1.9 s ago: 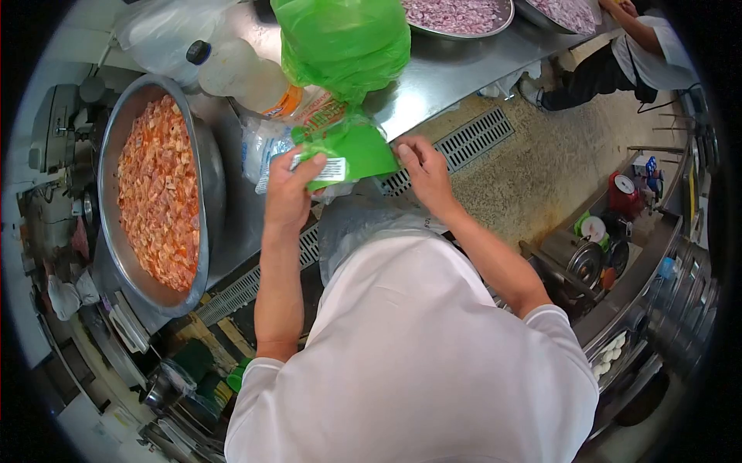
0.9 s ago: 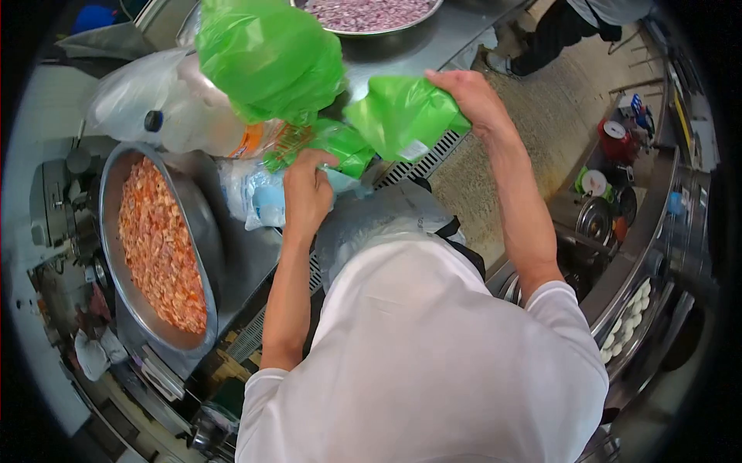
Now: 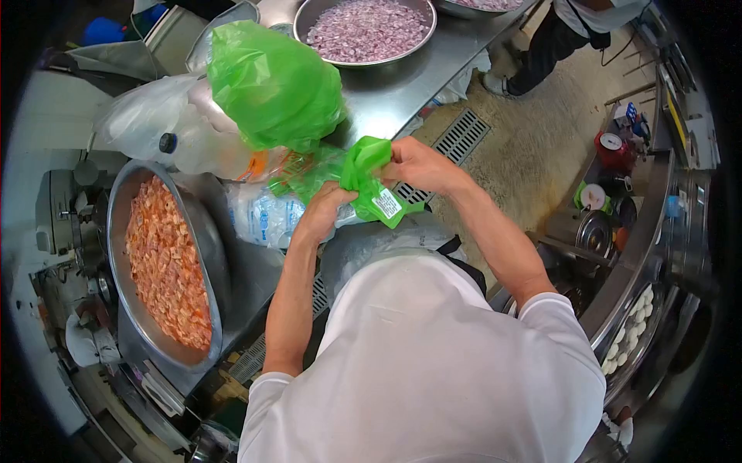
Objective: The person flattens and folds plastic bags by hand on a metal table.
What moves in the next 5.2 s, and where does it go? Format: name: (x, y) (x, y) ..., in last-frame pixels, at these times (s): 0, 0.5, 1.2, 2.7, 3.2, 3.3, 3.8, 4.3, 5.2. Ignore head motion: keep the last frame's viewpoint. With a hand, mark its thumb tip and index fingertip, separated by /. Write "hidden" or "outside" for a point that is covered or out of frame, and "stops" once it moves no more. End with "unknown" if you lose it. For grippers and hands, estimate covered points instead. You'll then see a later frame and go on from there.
green plastic bag: (371, 179) (360, 188) (338, 165) (246, 64) (247, 66) (249, 69) (265, 77) (270, 96) (270, 96)
light blue label backing strip: (345, 215) (321, 221) (319, 211) (300, 208) (300, 219) (306, 219) (312, 213) (309, 221) (337, 246)
left hand: (350, 188)/(355, 186) (318, 188)/(319, 186) (295, 186)/(307, 180) (264, 114)/(246, 103) (252, 121)/(228, 109) (269, 120)/(248, 104) (268, 122)/(258, 106) (259, 146)/(228, 122) (343, 228)/(347, 215)
right hand: (371, 173)/(367, 175) (397, 154)/(397, 160) (411, 124)/(416, 133) (303, 40)/(300, 32) (314, 23)/(306, 28) (284, 23)/(276, 30) (315, 59)/(318, 62) (349, 52)/(346, 67) (336, 210)/(338, 203)

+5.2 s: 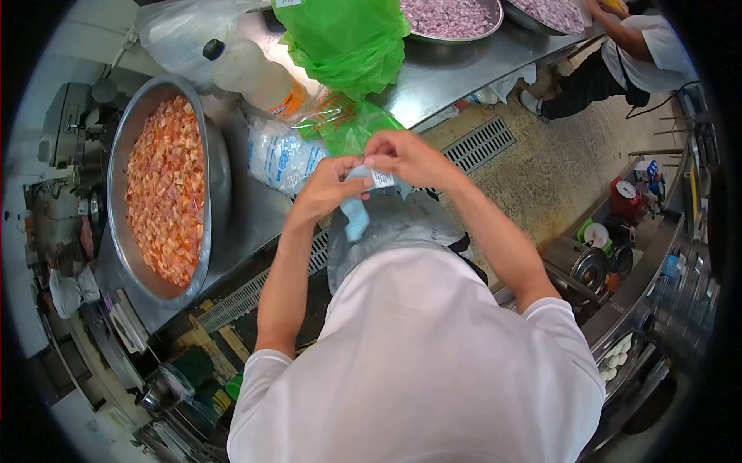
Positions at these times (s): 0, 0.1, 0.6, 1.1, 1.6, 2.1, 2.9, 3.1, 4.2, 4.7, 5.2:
green plastic bag: hidden hidden hidden hidden hidden hidden (362, 126) (362, 126) (362, 126) (359, 134) (294, 146)
light blue label backing strip: (359, 199) (351, 195) (366, 196) (358, 184) (352, 175) (360, 173) (365, 165) (354, 159) (349, 186) (362, 199) (273, 212)
white label sticker: (383, 177) (370, 169) (372, 183) (362, 172) (356, 160) (364, 165) (390, 143) (386, 135) (370, 138) (364, 164) (333, 175)
left hand: (372, 181)/(377, 171) (366, 176)/(368, 174) (375, 184)/(376, 192) (361, 177)/(361, 177) (350, 160)/(351, 155) (367, 161)/(370, 164) (356, 161)/(362, 146) (349, 156)/(351, 132) (340, 178)/(351, 176) (359, 140)/(362, 145) (247, 155)/(254, 151)
right hand: (370, 161)/(372, 156) (384, 153)/(386, 145) (384, 189)/(387, 183) (373, 148)/(377, 146) (375, 137)/(375, 132) (378, 164)/(379, 161) (402, 136)/(400, 137) (396, 131)/(397, 129) (383, 148)/(380, 137) (379, 177)/(378, 168) (372, 145)/(366, 153)

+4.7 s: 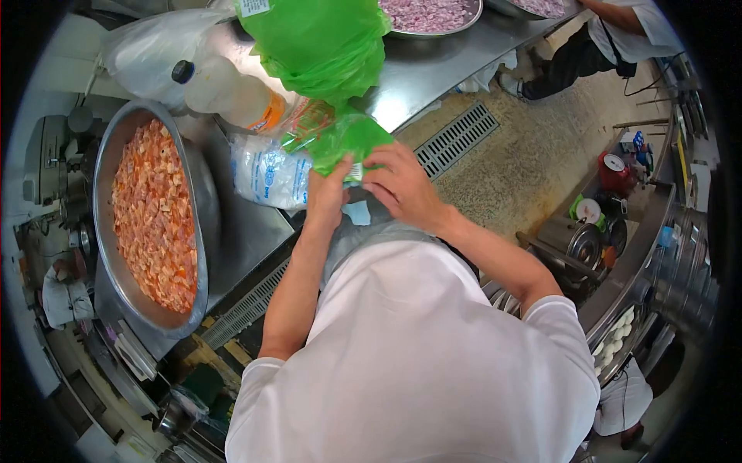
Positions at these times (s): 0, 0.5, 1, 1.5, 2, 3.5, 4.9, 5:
green plastic bag: (345, 144) (279, 165) (313, 166) (380, 54) outside (323, 39) stops
light blue label backing strip: (356, 211) (267, 238) (249, 187) (327, 188) (287, 133) (331, 181) (343, 184) (345, 184)
white label sticker: (354, 172) (323, 188) (289, 205) hidden hidden (287, 0) hidden hidden
left hand: (346, 151)/(349, 154) (233, 183)/(239, 176) (245, 187)/(236, 183) (330, 103)/(340, 118) (242, 31)/(235, 29) (328, 140)/(332, 116) (350, 174)/(353, 176) (349, 178)/(353, 176)
right hand: (371, 188)/(370, 178) (361, 155)/(355, 162) (349, 158)/(349, 149) (370, 92)/(381, 85) outside (337, 162)/(338, 160) (363, 175)/(361, 168) (362, 175)/(362, 167)

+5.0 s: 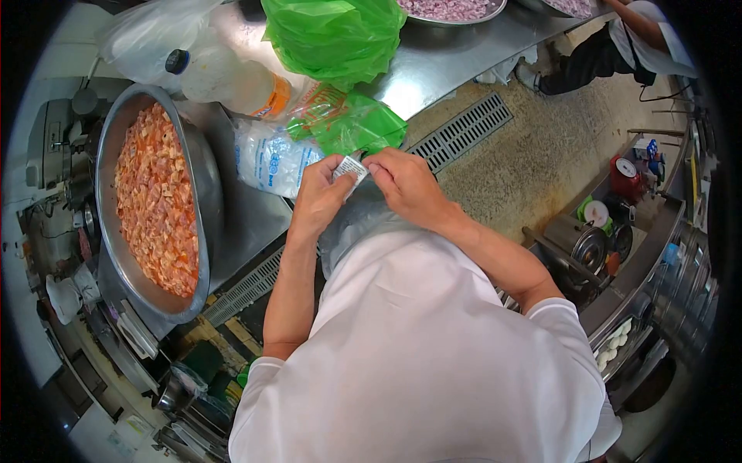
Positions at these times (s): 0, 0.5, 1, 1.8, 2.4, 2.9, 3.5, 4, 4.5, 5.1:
green plastic bag: hidden hidden (356, 124) (356, 124) (356, 124) (366, 128) (380, 116) (456, 116) (417, 99) (401, 101)
light blue label backing strip: (351, 179) (355, 182) (354, 184) (352, 163) (353, 164) (347, 160) (389, 151) (404, 129) (353, 142) (380, 152)
white label sticker: (351, 172) (355, 178) (364, 179) (356, 133) (360, 146) (368, 132) hidden hidden hidden hidden
left hand: (356, 172)/(360, 170) (357, 182)/(362, 177) (349, 191)/(353, 188) (341, 154)/(337, 120) (344, 166)/(350, 142) (338, 158)/(344, 145) (372, 148)/(372, 124) (422, 115)/(416, 93) (354, 110)/(365, 113) (402, 135)/(397, 130)
right hand: (371, 171)/(370, 162) (374, 174)/(376, 172) (376, 175)/(376, 177) (373, 146)/(367, 139) (385, 163)/(373, 143) (396, 121)/(400, 116) (397, 79)/(403, 88) (446, 70)/(443, 90) (557, 66)/(522, 50) (392, 141)/(397, 129)

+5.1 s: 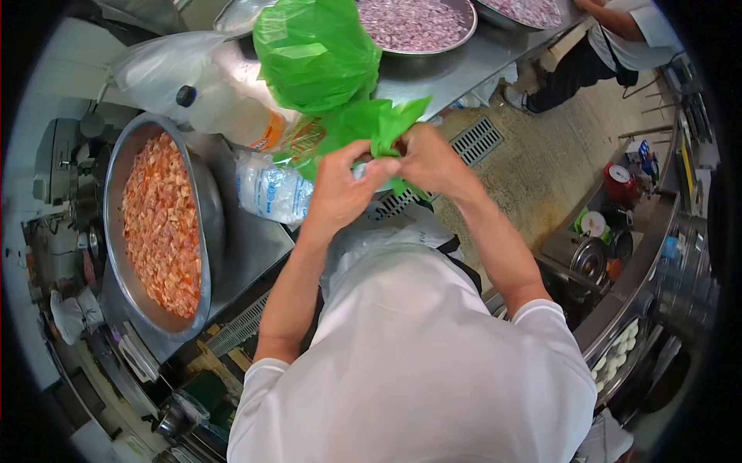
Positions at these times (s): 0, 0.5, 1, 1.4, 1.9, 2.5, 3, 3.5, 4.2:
green plastic bag: (373, 127) (356, 147) (329, 138) (317, 133) (289, 8) (309, 36) (310, 51) stops
green plastic bag: hidden hidden hidden hidden outside (250, 75) (278, 151) (300, 160) (322, 155)
light blue label backing strip: (359, 174) (342, 177) (322, 181) (306, 185) (289, 148) (321, 175) (320, 188) (314, 208) (321, 201)
white label sticker: hidden hidden hidden hidden hidden (317, 68) (321, 49) stops
left hand: (377, 157)/(374, 154) (341, 149)/(349, 146) (342, 150)/(339, 138) (291, 144)/(301, 134) (226, 23)/(217, 27) (304, 81)/(292, 74) (284, 175)/(284, 157) (287, 169)/(294, 164) (298, 159)/(305, 157)
right hand: (370, 164)/(375, 153) (366, 157)/(388, 158) (345, 181)/(371, 169) (383, 118)/(393, 114) outside (368, 86)/(357, 72) (342, 152)/(339, 137) (332, 147)/(340, 148) (333, 179)/(340, 174)

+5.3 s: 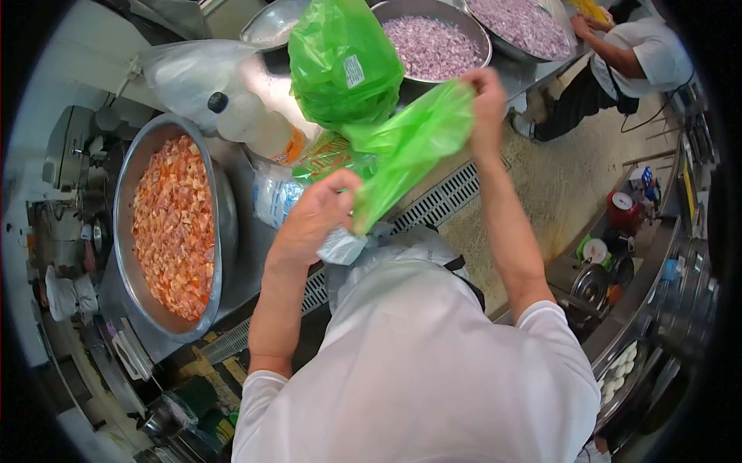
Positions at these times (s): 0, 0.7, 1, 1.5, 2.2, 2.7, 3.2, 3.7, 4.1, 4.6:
green plastic bag: (412, 145) (340, 57) (345, 63) (336, 60) (342, 69) stops
light blue label backing strip: (343, 247) (340, 178) (348, 182) (352, 176) (346, 200) (343, 175) (346, 176) (352, 172) (357, 159) (315, 209)
white label sticker: (336, 245) hidden hidden hidden (336, 199) (336, 173) (344, 175) (380, 13) (351, 32) (363, 39)
left hand: (345, 198)/(357, 201) (313, 92)/(308, 94) (321, 103)/(316, 94) (344, 107)/(317, 83) (325, 165)/(329, 154) (339, 179)/(343, 178) (344, 180)/(347, 181) (328, 166)/(331, 168) (330, 138)/(329, 136) (285, 207)/(294, 195)
right hand: (456, 81)/(462, 76) (387, 65)/(372, 53) (397, 100)/(387, 87) (347, 48)/(342, 49) (348, 197)/(350, 198) (357, 181)/(359, 174) (365, 176)/(363, 174) (395, 16)/(394, 15) (345, 63)/(352, 28) (372, 181)/(371, 177)

